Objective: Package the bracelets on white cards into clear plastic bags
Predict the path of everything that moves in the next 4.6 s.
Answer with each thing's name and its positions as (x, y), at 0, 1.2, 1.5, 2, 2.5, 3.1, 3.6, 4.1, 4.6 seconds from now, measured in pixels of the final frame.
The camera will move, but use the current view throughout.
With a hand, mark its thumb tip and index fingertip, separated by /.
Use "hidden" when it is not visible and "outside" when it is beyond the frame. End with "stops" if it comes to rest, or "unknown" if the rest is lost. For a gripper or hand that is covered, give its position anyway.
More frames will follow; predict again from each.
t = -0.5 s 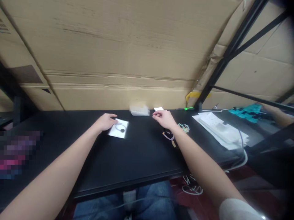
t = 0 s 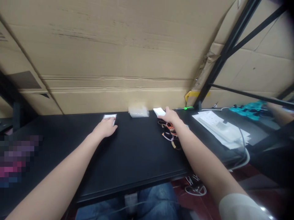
blank white card: (159, 112) (132, 124) (142, 128) (153, 122) (155, 119) (148, 118) (150, 124) (146, 124) (141, 125)
clear plastic bag: hidden hidden hidden (140, 111) (137, 105) (140, 128) (138, 128) (136, 127) (139, 126)
left hand: (117, 125)/(116, 120) (129, 123)/(133, 121) (139, 125)/(141, 124) (136, 112)/(137, 111) (132, 104)/(132, 105) (138, 134)/(146, 130) (137, 135)/(143, 132) (139, 134)/(138, 119) (142, 134)/(142, 118)
right hand: (159, 116)/(165, 111) (162, 113)/(163, 113) (147, 124)/(150, 127) (159, 119)/(163, 121) (161, 116)/(163, 118) (155, 114)/(155, 118) (156, 121)/(160, 124) (150, 121)/(155, 126) (145, 124)/(151, 127)

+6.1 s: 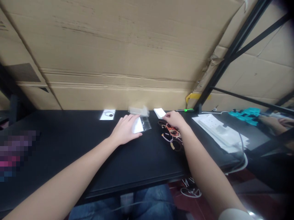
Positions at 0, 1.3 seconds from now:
dark cord bracelet with light charm: (163, 123) (154, 126)
right hand: (162, 117)/(163, 120) (156, 121)/(157, 123)

